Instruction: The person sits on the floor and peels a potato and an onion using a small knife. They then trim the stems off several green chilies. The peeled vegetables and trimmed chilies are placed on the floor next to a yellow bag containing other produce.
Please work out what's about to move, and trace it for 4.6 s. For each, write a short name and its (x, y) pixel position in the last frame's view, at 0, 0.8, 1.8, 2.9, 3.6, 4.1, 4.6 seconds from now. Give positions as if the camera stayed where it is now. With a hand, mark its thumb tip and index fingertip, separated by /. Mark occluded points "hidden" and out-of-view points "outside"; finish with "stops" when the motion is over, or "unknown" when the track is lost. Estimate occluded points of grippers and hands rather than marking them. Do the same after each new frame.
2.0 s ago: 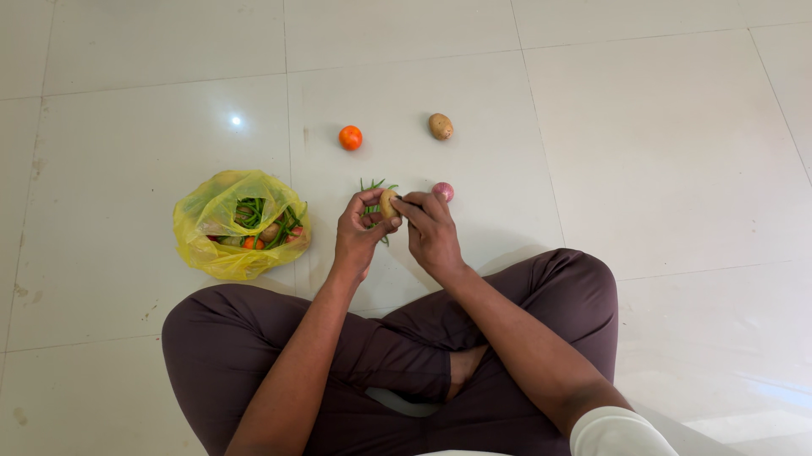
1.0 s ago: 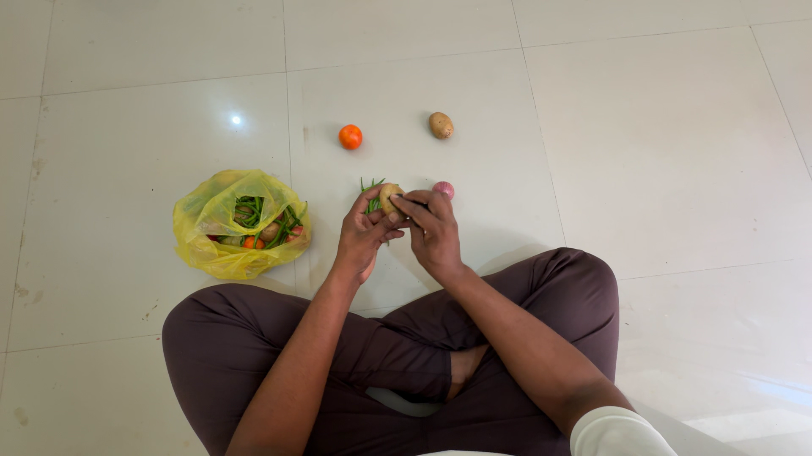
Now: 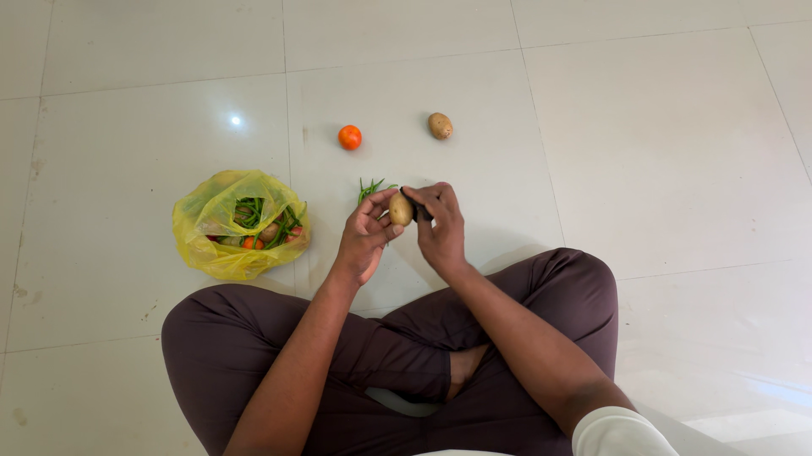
small black cloth: (420, 212) hidden (415, 214) (397, 206) (406, 214) (412, 221) (424, 204)
left hand: (402, 230)/(395, 191) (397, 229)/(386, 188) (390, 216)/(390, 187) (400, 230)/(391, 188) (402, 230)/(391, 191) (395, 217)/(393, 195) (394, 215)/(397, 193)
right hand: (421, 209)/(407, 188) (410, 221)/(392, 210) (413, 212)/(402, 193) (413, 222)/(392, 209) (412, 229)/(394, 214) (414, 220)/(397, 202) (429, 204)/(412, 191)

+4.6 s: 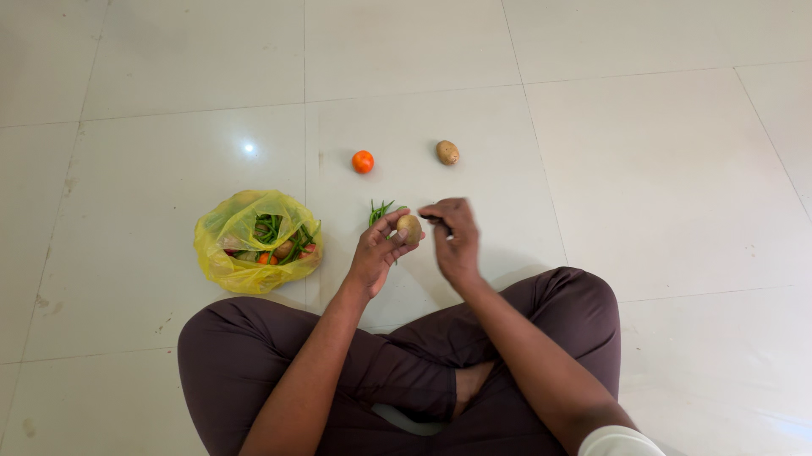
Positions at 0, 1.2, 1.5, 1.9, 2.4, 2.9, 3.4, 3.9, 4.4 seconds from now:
light brown potato: (409, 229) (415, 243) (417, 243) (413, 236) (399, 226) (407, 228) (408, 235) (392, 213) (432, 165)
small black cloth: (435, 220) hidden hidden (673, 433) (429, 226) (416, 229) (422, 237) (428, 245) (408, 279)
left hand: (406, 232)/(409, 212) (416, 251)/(416, 228) (421, 253)/(419, 229) (415, 247)/(411, 223) (400, 233)/(395, 209) (409, 243)/(405, 213) (410, 256)/(408, 216) (403, 226)/(383, 200) (435, 175)/(430, 143)
right hand: (440, 221)/(424, 208) (401, 383)/(396, 376) (401, 374)/(399, 366) (527, 356)/(521, 335) (433, 230)/(426, 214) (420, 236)/(409, 222) (426, 245)/(406, 229) (429, 248)/(411, 239) (425, 282)/(407, 279)

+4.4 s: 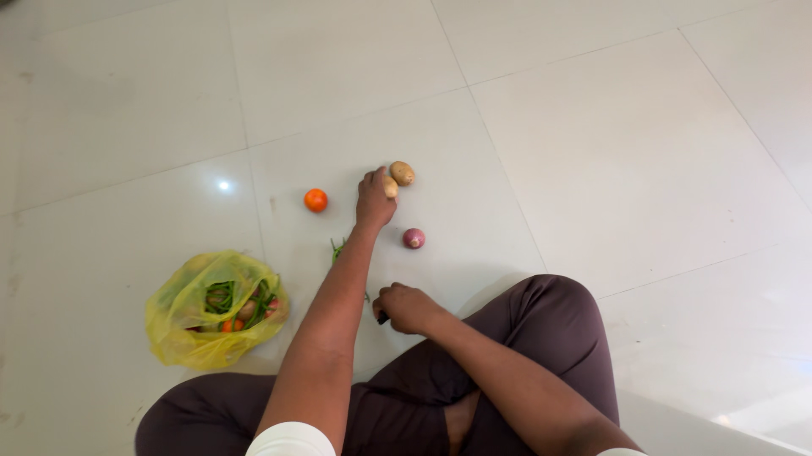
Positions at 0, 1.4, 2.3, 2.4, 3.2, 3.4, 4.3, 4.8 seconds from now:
small black cloth: (382, 317) (387, 317) (390, 324) (390, 322) (388, 320) (383, 311) (357, 286) (381, 272)
large pinkish-red onion: hidden hidden hidden hidden hidden (191, 314) (335, 272) (360, 289)
left hand: (395, 198)/(383, 167) (233, 303)/(237, 314) (204, 288)/(185, 286) (204, 286)/(179, 285) (195, 308)/(179, 304) (208, 317)/(188, 289) (338, 276)/(339, 259) (359, 295)/(360, 266)
right hand: (400, 317)/(381, 317) (398, 318)/(384, 319) (401, 325)/(388, 324) (401, 323)/(388, 323) (400, 318)/(385, 321) (396, 311)/(376, 311) (365, 287)/(346, 279) (381, 276)/(364, 265)

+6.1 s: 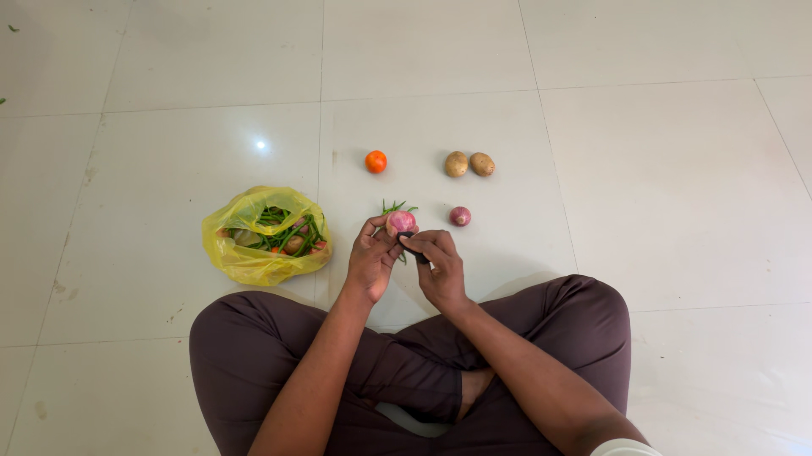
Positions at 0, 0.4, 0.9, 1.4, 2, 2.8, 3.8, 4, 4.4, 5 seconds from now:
small black cloth: (415, 248) (436, 231) (425, 246) (435, 234) (431, 235) (426, 245) (424, 248) (440, 235) stops
large pinkish-red onion: (401, 224) (416, 234) (399, 222) (415, 236) (409, 232) (405, 228) (402, 227) (419, 239) (412, 236) (418, 241)
left hand: (393, 229)/(393, 218) (410, 240)/(412, 220) (387, 226)/(393, 208) (416, 246)/(415, 220) (408, 241)/(407, 220) (401, 234)/(403, 216) (400, 234)/(398, 212) (415, 247)/(418, 221) (410, 241)/(408, 220) (421, 251)/(419, 225)
right hand: (417, 250)/(405, 236) (437, 231)/(424, 218) (422, 244)/(411, 232) (436, 234)/(422, 222) (432, 235)/(422, 224) (427, 245)/(416, 232) (425, 248)/(413, 239) (439, 233)/(427, 225) stops

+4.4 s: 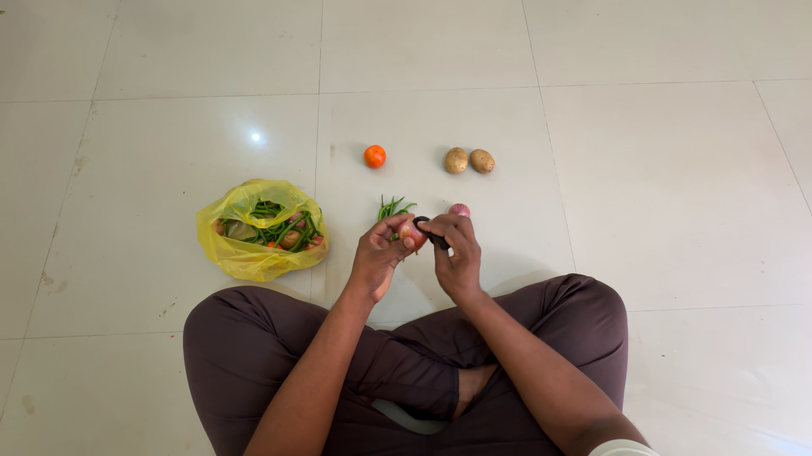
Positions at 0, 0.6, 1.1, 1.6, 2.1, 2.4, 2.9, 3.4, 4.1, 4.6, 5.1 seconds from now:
small black cloth: (434, 236) (439, 234) (415, 246) (436, 233) (418, 238) (419, 247) (437, 230) (430, 239) (418, 238) (435, 231) (424, 236)
large pinkish-red onion: (412, 233) (419, 239) (399, 222) (419, 237) (400, 227) (399, 223) (418, 237) (401, 221) (404, 219) (418, 233) (410, 223)
left hand: (410, 238)/(409, 217) (422, 249)/(420, 223) (391, 221)/(397, 210) (417, 245)/(420, 221) (393, 228)/(405, 220) (392, 226)/(401, 215) (417, 244)/(418, 219) (394, 226)/(399, 208) (393, 224)/(402, 205) (413, 238)/(419, 214) (396, 225)/(409, 210)
right hand: (434, 233)/(424, 224) (438, 235)/(424, 222) (420, 252)/(404, 241) (439, 234)/(424, 220) (423, 246)/(408, 230) (420, 249)/(406, 233) (438, 231)/(424, 216) (429, 240)/(417, 226) (424, 246)/(410, 236) (442, 234)/(424, 221) (427, 246)/(415, 234)

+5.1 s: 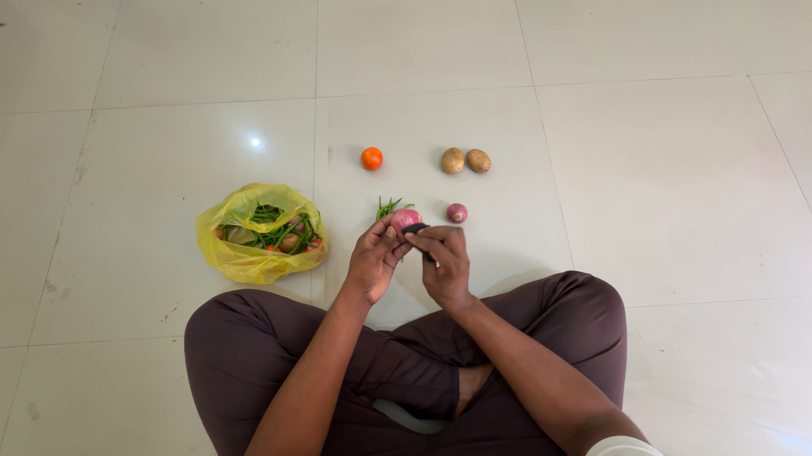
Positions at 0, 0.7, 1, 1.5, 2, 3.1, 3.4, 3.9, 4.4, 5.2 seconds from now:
small black cloth: (420, 236) (433, 232) (411, 245) (431, 232) (431, 230) (431, 229) (426, 237) (432, 229) (437, 230) (418, 242)
large pinkish-red onion: (406, 223) (413, 235) (396, 222) (412, 235) (408, 225) (412, 228) (406, 231) (413, 232) (419, 234) (404, 231)
left hand: (392, 225)/(405, 211) (414, 243)/(415, 220) (388, 223)/(395, 209) (414, 241)/(415, 216) (400, 237)/(402, 210) (404, 237)/(408, 211) (414, 242)/(410, 212) (414, 242)/(410, 217) (415, 244)/(414, 220) (411, 239)/(405, 215)
right hand: (423, 246)/(411, 234) (433, 233)/(420, 219) (415, 250)/(401, 239) (434, 234)/(418, 220) (429, 231)/(419, 215) (434, 230)/(422, 214) (427, 239)/(414, 225) (434, 233)/(421, 214) (437, 235)/(424, 213) (425, 244)/(410, 231)

